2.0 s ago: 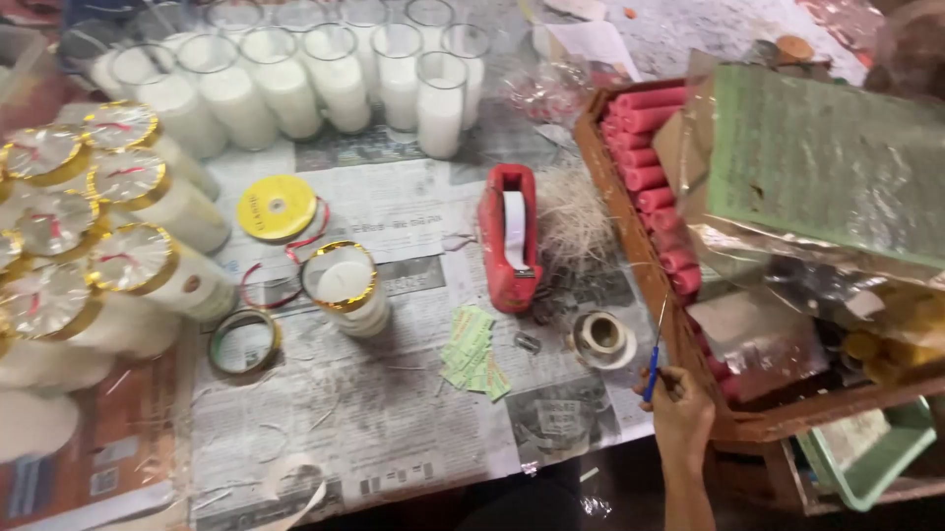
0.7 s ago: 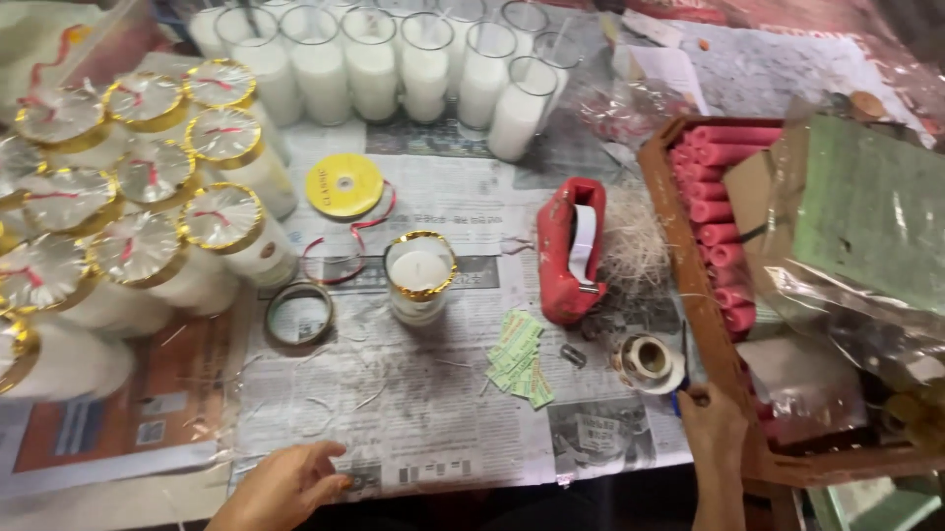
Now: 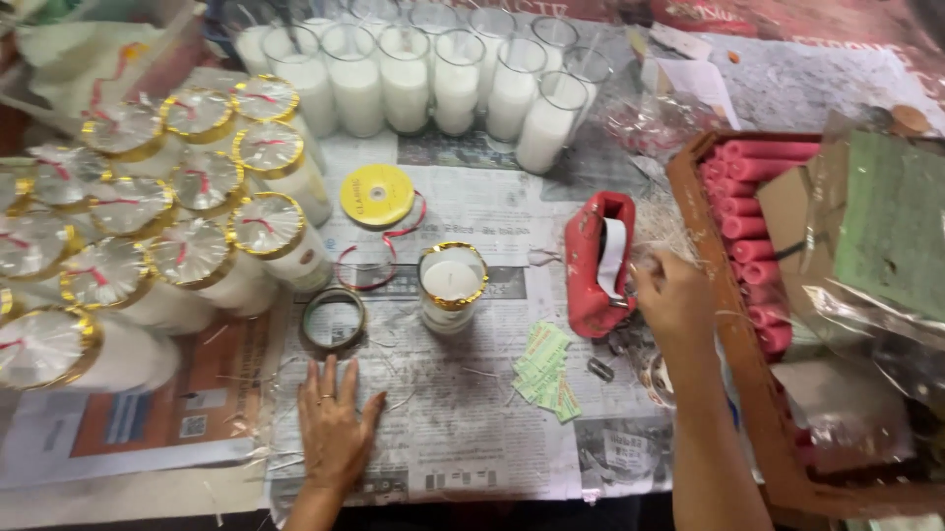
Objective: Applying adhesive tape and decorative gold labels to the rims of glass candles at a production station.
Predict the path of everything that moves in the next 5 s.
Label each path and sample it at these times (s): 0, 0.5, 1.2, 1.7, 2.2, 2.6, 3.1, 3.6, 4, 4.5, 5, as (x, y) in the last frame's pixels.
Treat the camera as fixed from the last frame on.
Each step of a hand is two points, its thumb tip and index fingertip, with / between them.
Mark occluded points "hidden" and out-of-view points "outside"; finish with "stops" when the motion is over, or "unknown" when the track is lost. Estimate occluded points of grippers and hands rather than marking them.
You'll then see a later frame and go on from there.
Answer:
white tape roll: (613, 254) (621, 242) (627, 310) (509, 392) (660, 394) (514, 416) (559, 325) (540, 198) (540, 216) (540, 216) (591, 151)
black tape dispenser core: hidden hidden (599, 317) (490, 403) (371, 425) (331, 437) (342, 393) (345, 390) (345, 389) (315, 430) (315, 444)
left hand: (382, 396)/(354, 360) (384, 396)/(354, 360) (385, 401)/(344, 364) (493, 402)/(497, 346) (379, 421)/(390, 385) (330, 423)/(350, 398) (373, 394)/(329, 360) (374, 393)/(330, 358) (377, 392)/(330, 357) (354, 436)/(299, 388) (343, 454)/(306, 406)
right hand: (638, 276)/(652, 269) (609, 226)/(627, 215) (618, 334)/(638, 310) (507, 433)/(517, 408) (640, 421)/(646, 388) (505, 448)/(500, 429) (537, 359)/(527, 334) (537, 238)/(520, 223) (528, 467)/(521, 451) (522, 278)/(521, 260) (580, 183)/(585, 164)

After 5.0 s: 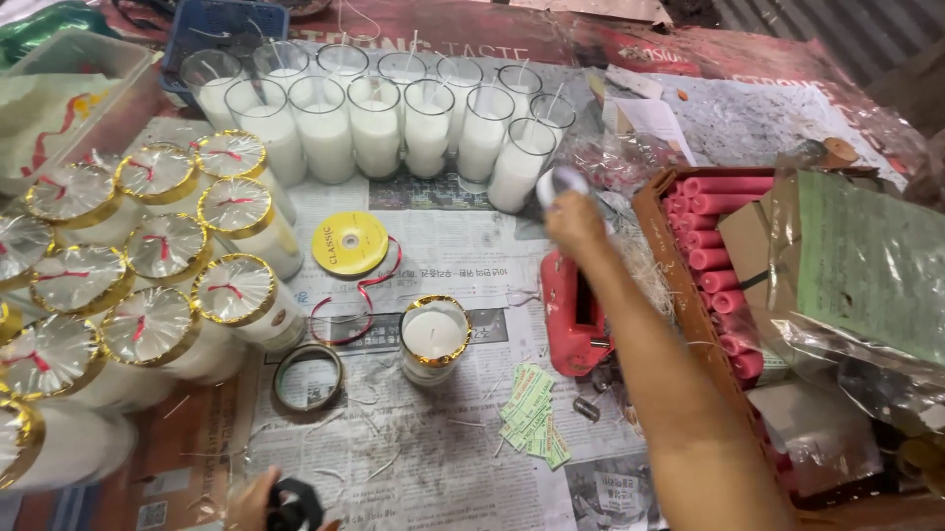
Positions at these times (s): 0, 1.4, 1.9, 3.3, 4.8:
white tape roll: (563, 189) (588, 194) stops
black tape dispenser core: (292, 507) (530, 338) (535, 323) (510, 323) (510, 323)
gold tape roll: (307, 381) (307, 381) (307, 381) (312, 376) (341, 406)
left hand: (323, 514)/(281, 465) (436, 438)/(427, 409) (541, 342)/(529, 300) (320, 406)/(315, 391) (360, 437)/(354, 436)
right hand: (553, 220)/(557, 200) outside/(528, 527) outside outside/(520, 517) (604, 479)/(598, 454)

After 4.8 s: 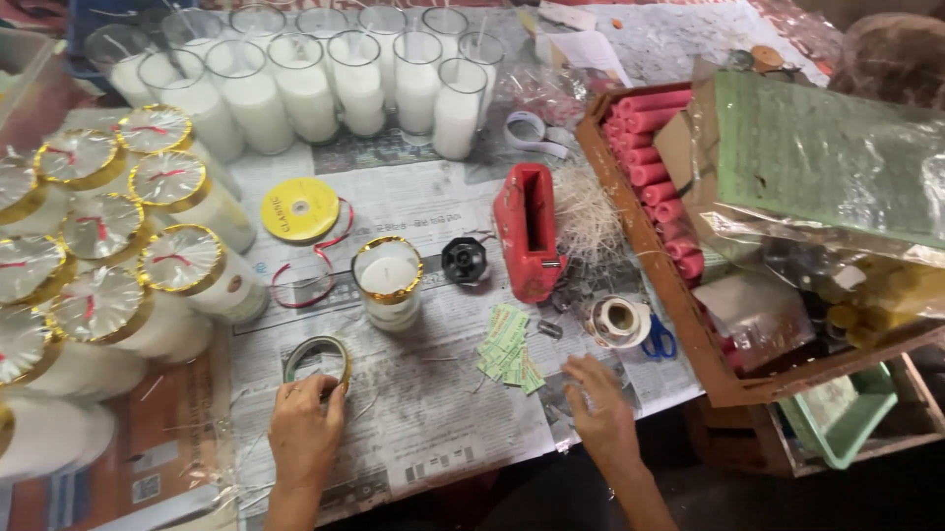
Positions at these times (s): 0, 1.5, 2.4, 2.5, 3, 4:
left hand: (341, 390)/(336, 390) (393, 306)/(385, 285) (429, 306)/(356, 262) (402, 326)/(354, 252) (399, 328)/(347, 246) (463, 359)/(461, 331)
right hand: (571, 387)/(564, 366) (403, 298)/(395, 284) (531, 343)/(524, 330) (558, 370)/(547, 355) (519, 407)/(508, 395) (625, 343)/(626, 332)

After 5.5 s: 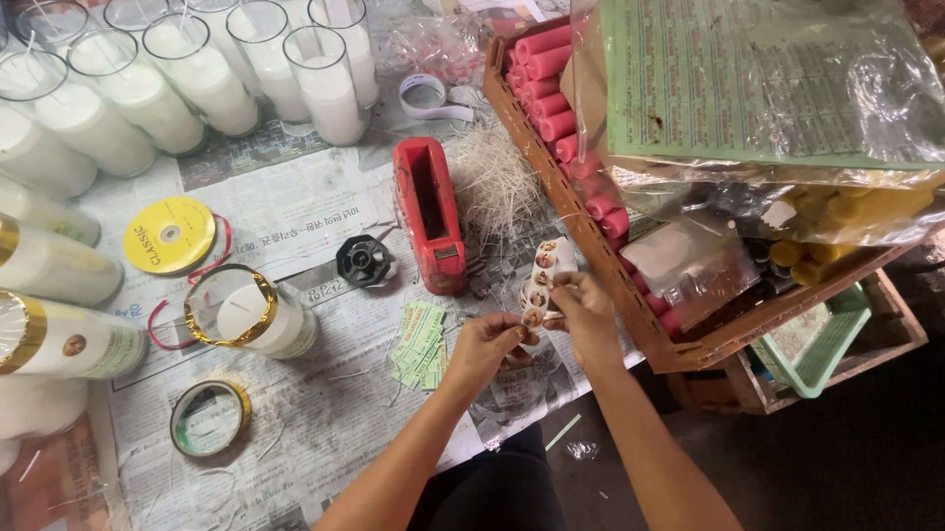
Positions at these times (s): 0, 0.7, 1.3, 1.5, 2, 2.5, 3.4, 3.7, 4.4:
gold-rimmed glass candle: (254, 316) (254, 316) (254, 316) (254, 316) (254, 316) (254, 316) (297, 369) (304, 367) (280, 370)
roll of round stickers: (548, 288) (534, 291) (545, 298) (542, 298) (535, 303) stops
round gold sticker: hidden hidden hidden (502, 347) (390, 366) (368, 364) (283, 358) (293, 356) hidden
left hand: (524, 332)/(532, 326) (531, 325)/(535, 316) (517, 347)/(508, 323) (506, 346)/(515, 330) (375, 382)/(390, 367) (249, 392)/(221, 357) (234, 361)/(294, 324) (245, 362)/(293, 326) (228, 384)/(275, 325)
right hand: (548, 289)/(557, 285) (539, 309)/(537, 311) (600, 313)/(598, 315) (540, 327)/(535, 326) (404, 368)/(397, 357) (380, 368)/(381, 368) (289, 353)/(301, 355) (298, 352)/(309, 355) (275, 382)/(304, 312)

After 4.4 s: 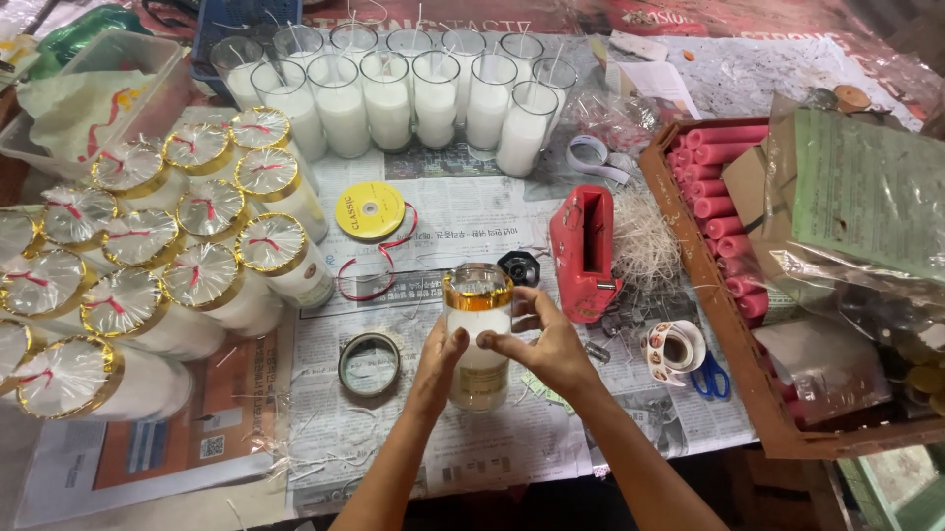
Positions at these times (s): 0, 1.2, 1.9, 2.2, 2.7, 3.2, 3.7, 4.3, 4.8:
blue-handled scissors: (709, 375) (709, 375) (709, 375) (709, 375) (709, 375) (709, 375) (709, 375) (699, 371) (727, 389)
gold-rimmed glass candle: (478, 336) (458, 305) stops
left hand: (479, 328)/(482, 300) (437, 360)/(424, 307) (460, 322)/(447, 323) (460, 326)/(454, 311) (457, 321)/(447, 320) (421, 343)/(407, 306) (387, 401)/(366, 364) (406, 393)/(391, 361) (408, 392)/(378, 354)
right hand: (484, 343)/(507, 296) (459, 340)/(479, 265) (462, 323)/(465, 319) (463, 321)/(466, 316) (468, 322)/(472, 319) (503, 349)/(496, 327) (665, 342)/(655, 328) (711, 380)/(710, 364) (732, 394)/(736, 379)

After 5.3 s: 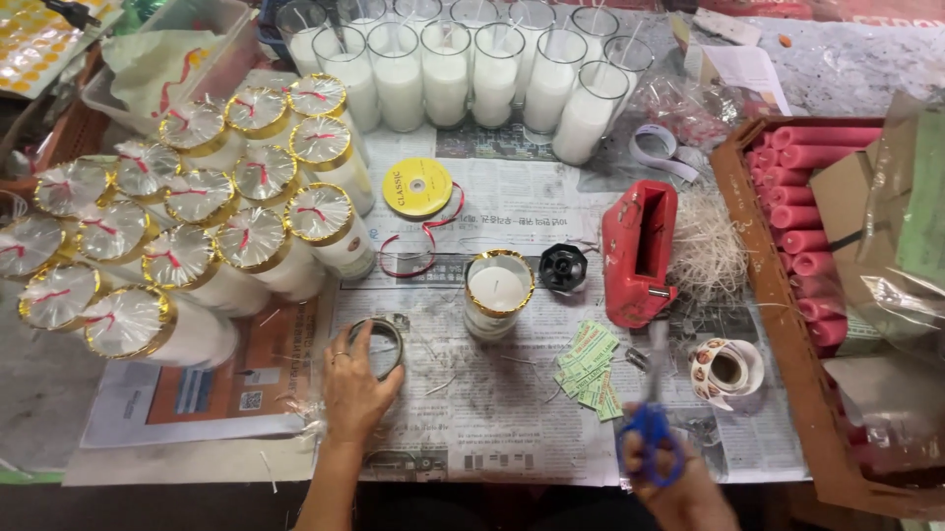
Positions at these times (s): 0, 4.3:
blue-handled scissors: (653, 413) (580, 338)
gold tape roll: (374, 348) (355, 365)
right hand: (652, 459)/(633, 411) (577, 355)/(583, 335)

